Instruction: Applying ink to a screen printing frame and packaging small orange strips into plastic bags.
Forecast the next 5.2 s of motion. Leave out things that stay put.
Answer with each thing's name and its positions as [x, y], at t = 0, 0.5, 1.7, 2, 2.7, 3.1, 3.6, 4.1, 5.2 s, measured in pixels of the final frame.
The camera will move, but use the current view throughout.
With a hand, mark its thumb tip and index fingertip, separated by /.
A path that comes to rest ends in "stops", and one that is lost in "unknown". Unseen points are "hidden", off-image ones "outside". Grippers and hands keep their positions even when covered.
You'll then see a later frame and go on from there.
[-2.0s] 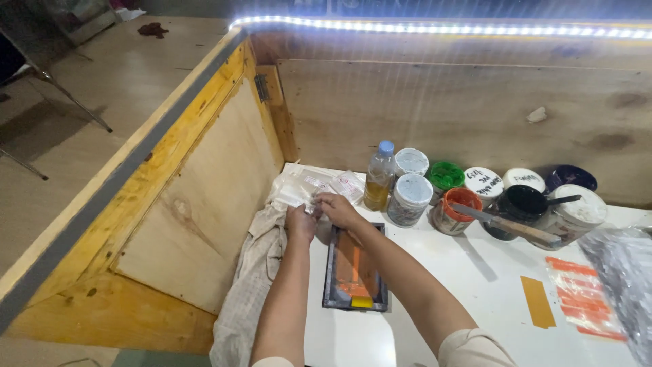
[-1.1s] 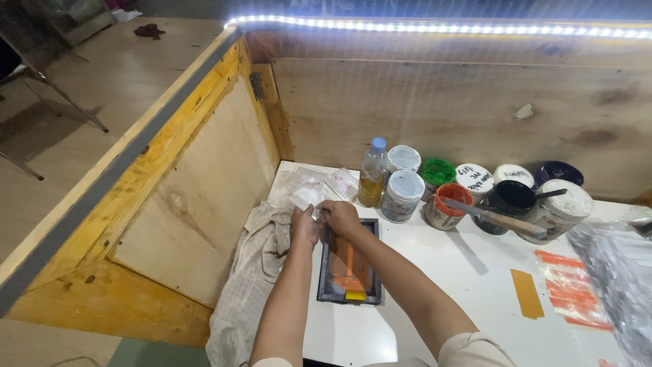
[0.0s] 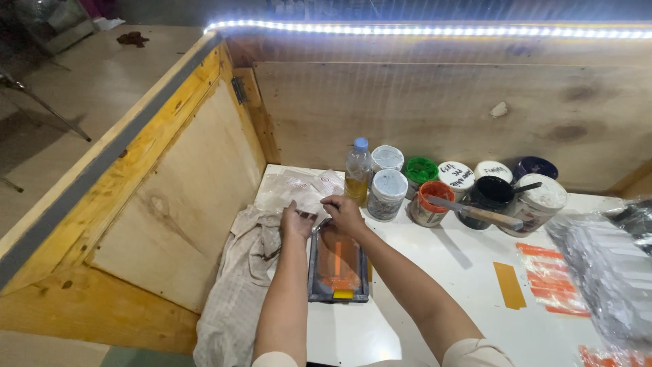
long clear plastic strip: [312, 208] [311, 203] [311, 210] [310, 211] [333, 218] [402, 240] [425, 293] [439, 300] [442, 273]
left hand: [295, 197]/[296, 201] [322, 215]/[293, 194] [295, 211]/[294, 192] [294, 198]/[282, 191] [277, 188]/[272, 184] [291, 209]/[269, 188] [409, 285]/[419, 274] [414, 294]/[409, 295] [377, 251]/[378, 252]
right hand: [325, 204]/[320, 200] [319, 199]/[314, 195] [321, 216]/[326, 225] [323, 227]/[328, 237] [378, 235]/[380, 250] [435, 258]/[442, 254] [449, 281]/[446, 284] [478, 289]/[472, 267] [521, 273]/[512, 282]

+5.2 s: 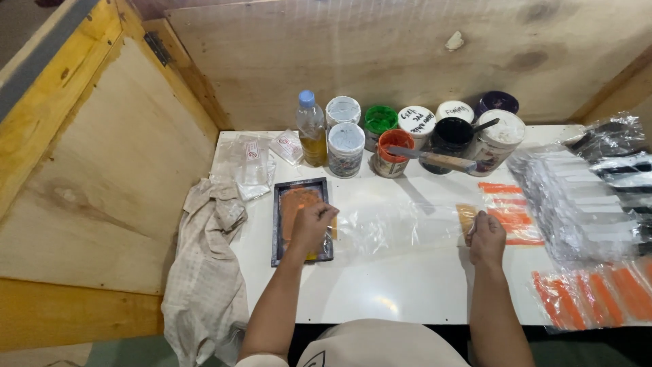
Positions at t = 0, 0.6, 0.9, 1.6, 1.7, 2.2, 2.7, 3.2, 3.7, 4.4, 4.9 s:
long clear plastic strip: [404, 224] [408, 207] [408, 202] [416, 229] [418, 230] [411, 228] [399, 225] [396, 222] stops
clear plastic sheet: [359, 226] [215, 176] [209, 193] [227, 203] stops
left hand: [336, 212]/[338, 212] [206, 186]/[198, 185] [227, 184]/[198, 191] [373, 237]/[375, 220] [378, 238]/[380, 225] [376, 249]/[373, 234] [378, 250]/[360, 237] [376, 249]/[363, 236] [374, 248]/[364, 235] [369, 244]/[356, 234] [378, 251]/[364, 235]
right hand: [482, 214]/[474, 223] [461, 215]/[467, 211] [456, 218]/[460, 212] [480, 231]/[478, 223] [487, 234]/[484, 227] [471, 221]/[473, 210] [443, 228]/[443, 222] [465, 221]/[456, 213] [454, 216]/[448, 210] [458, 215]/[453, 209] [443, 217]/[447, 206]

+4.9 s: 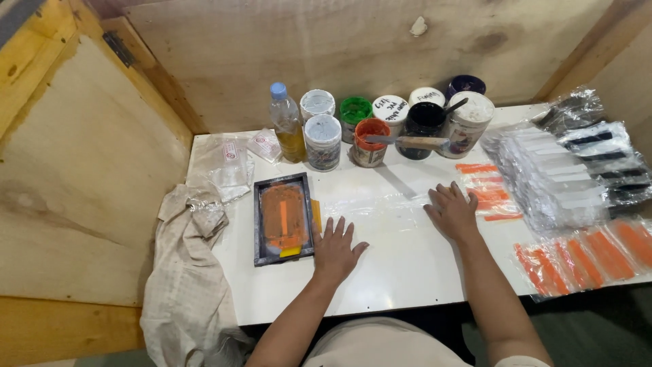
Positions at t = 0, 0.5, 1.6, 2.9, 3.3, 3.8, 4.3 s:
left hand: [366, 242]/[351, 228] [335, 219]/[339, 210] [338, 226]/[345, 224] [351, 239]/[335, 234] [346, 236]/[338, 232] [346, 235]/[337, 230] [309, 226]/[306, 219]
right hand: [427, 204]/[430, 193] [436, 194]/[437, 187] [440, 200]/[443, 202] [437, 211]/[434, 205] [436, 199]/[433, 196] [433, 199]/[431, 194] [439, 192]/[439, 192]

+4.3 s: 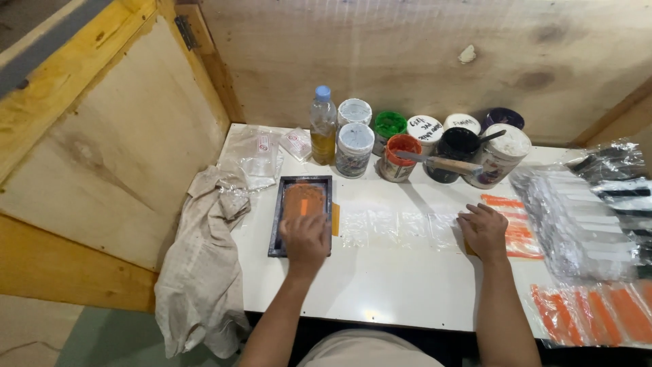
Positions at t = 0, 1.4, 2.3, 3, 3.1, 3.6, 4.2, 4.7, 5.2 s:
screen printing frame: [303, 214] [362, 219] [353, 230] stops
left hand: [328, 225]/[326, 217] [334, 237]/[331, 226] [328, 250]/[321, 238] [328, 249]/[322, 240] [328, 249]/[321, 239] [329, 249]/[323, 239] [322, 243]/[309, 232] [318, 201]/[316, 195] [328, 215]/[323, 200]
right hand: [461, 216]/[460, 217] [456, 217]/[455, 215] [463, 212]/[462, 214] [456, 219]/[455, 216] [455, 219]/[453, 217] [454, 220]/[452, 217] [460, 214]/[460, 212] [386, 207]/[388, 199] [387, 214]/[388, 204]

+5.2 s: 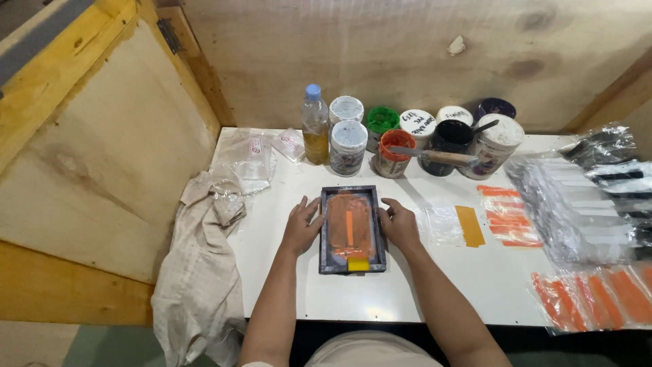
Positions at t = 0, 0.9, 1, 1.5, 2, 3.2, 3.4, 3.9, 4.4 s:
right hand: [384, 209]/[383, 200] [372, 218]/[377, 206] [373, 220]/[377, 206] [372, 214]/[377, 205] [374, 213]/[378, 207] [371, 219]/[377, 211] [373, 217]/[378, 210] [385, 218]/[377, 209] [382, 218]/[376, 208]

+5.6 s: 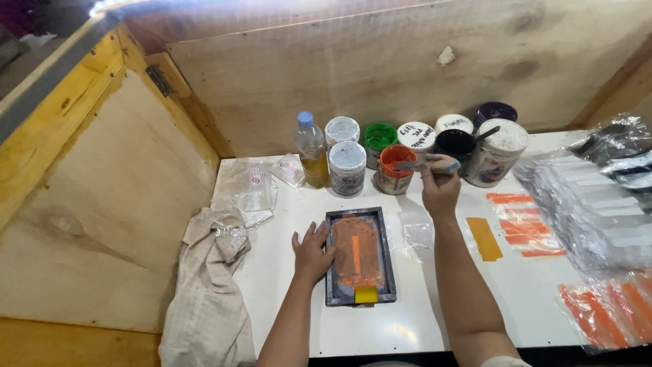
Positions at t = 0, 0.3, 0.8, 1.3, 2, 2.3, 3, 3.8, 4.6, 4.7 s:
wooden-handled palette knife: [426, 166] [436, 164] [430, 164] [439, 164] [439, 166] [449, 165] [457, 169] [406, 205] [403, 209] [401, 211]
right hand: [424, 162]/[428, 160] [448, 157]/[453, 157] [431, 161]/[443, 153] [460, 160]/[467, 158] [456, 162]/[462, 159] [478, 162]/[485, 157] [502, 170]/[493, 171] [431, 199]/[423, 188] [422, 207]/[416, 197] [420, 211]/[414, 201]

